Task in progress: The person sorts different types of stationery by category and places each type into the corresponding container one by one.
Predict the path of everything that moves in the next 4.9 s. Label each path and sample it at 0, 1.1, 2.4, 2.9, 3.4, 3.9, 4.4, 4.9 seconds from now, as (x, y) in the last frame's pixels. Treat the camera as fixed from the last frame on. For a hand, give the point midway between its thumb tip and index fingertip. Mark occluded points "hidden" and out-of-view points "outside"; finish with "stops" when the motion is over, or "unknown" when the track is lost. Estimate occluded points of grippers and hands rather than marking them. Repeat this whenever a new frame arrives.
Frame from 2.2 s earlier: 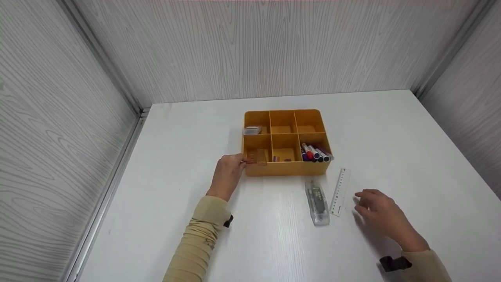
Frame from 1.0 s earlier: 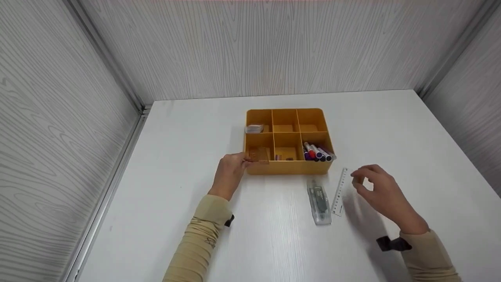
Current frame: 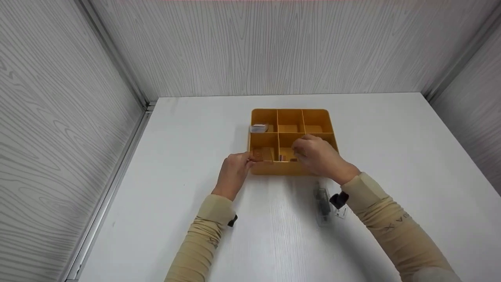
clear plastic ruler: (342, 210) (342, 210) (342, 210) (342, 210) (342, 210) (357, 196) (362, 193) (364, 188)
right hand: (290, 149) (285, 153) (294, 146) (328, 154) (346, 179) (335, 190) (347, 188) (354, 186)

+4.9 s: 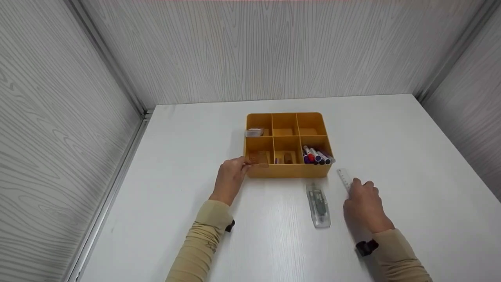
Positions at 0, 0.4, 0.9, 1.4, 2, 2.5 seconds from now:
clear plastic ruler: (348, 184) (347, 184) (347, 184) (358, 171) (315, 154) (274, 154)
right hand: (349, 187) (349, 189) (352, 188) (362, 174) (320, 158) (283, 159)

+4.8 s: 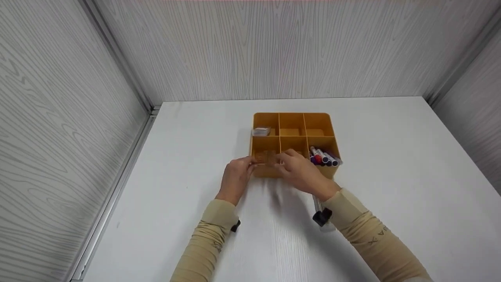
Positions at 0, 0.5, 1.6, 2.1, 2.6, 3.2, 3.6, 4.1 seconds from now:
clear compass case: (322, 211) (322, 211) (324, 205) (324, 204) (322, 199) (303, 161) (287, 146) (271, 129)
right hand: (271, 159) (301, 178) (318, 199) (320, 197) (315, 197) (300, 160) (285, 146) (269, 130)

